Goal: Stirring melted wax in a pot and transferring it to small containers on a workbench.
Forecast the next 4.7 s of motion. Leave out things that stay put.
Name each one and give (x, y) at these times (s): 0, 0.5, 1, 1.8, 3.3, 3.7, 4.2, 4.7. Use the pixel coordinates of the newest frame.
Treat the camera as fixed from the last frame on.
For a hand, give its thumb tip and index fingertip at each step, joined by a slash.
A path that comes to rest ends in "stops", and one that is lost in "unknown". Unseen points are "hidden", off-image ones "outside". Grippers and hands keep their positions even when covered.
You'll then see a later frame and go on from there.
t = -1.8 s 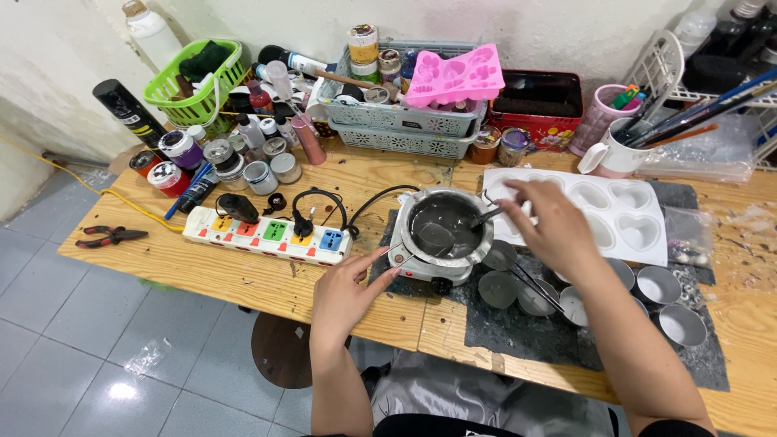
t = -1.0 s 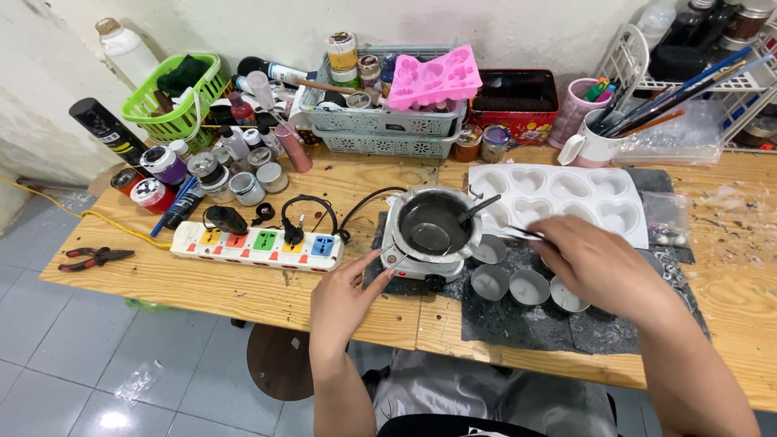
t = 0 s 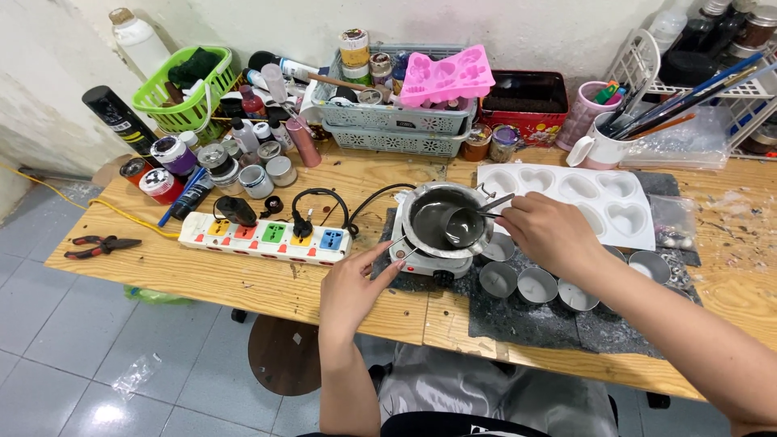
metal tweezers: (493, 216) (499, 225) (503, 233) stops
right hand: (500, 227)/(511, 226) (510, 236)/(515, 228) stops

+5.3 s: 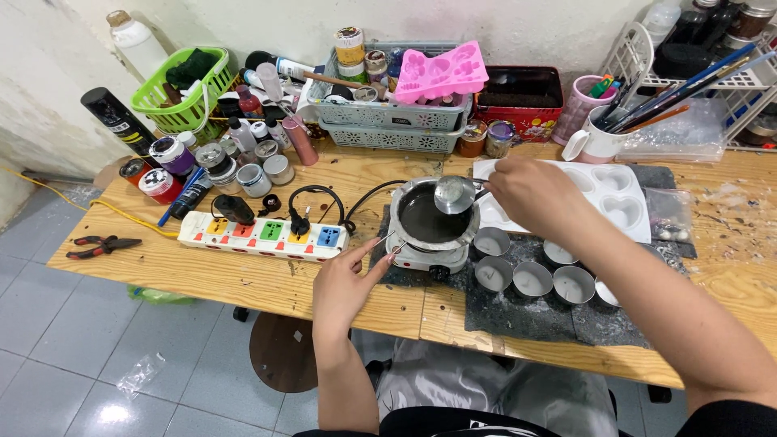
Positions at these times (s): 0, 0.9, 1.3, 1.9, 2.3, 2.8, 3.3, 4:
metal tweezers: (483, 182) (570, 202) (552, 228) (588, 205) (607, 229) (622, 224) (531, 191) (562, 206)
small round metal cup: (453, 194) (540, 219) (526, 244) stops
small round metal cup: (560, 251) (560, 251) (560, 251) (560, 251) (560, 251) (569, 236) (464, 200) (436, 216)
right hand: (487, 189)/(501, 191) (577, 201)/(583, 203) (558, 232)/(570, 231) (583, 221)/(582, 207) (601, 234)/(607, 228) (610, 228)/(610, 209) (517, 194)/(523, 184) (556, 214)/(558, 192)

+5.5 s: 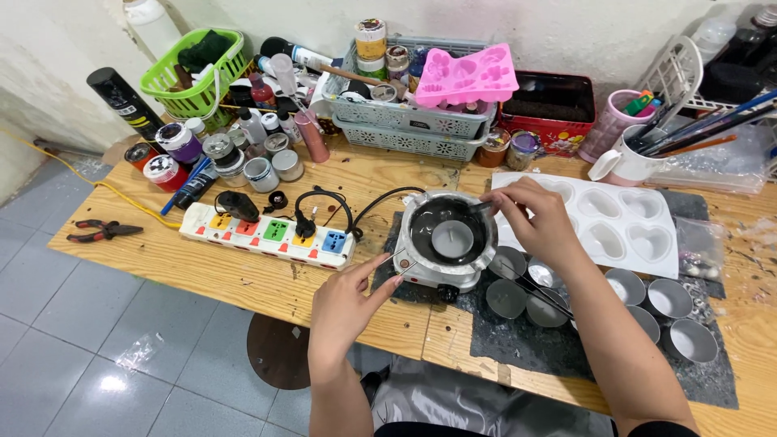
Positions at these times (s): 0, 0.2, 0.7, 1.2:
metal spoon: (478, 208) (475, 214) (467, 203) (482, 223)
right hand: (497, 198)/(488, 197) (497, 194)/(485, 201) (513, 181)/(498, 186) (499, 230)/(496, 222)

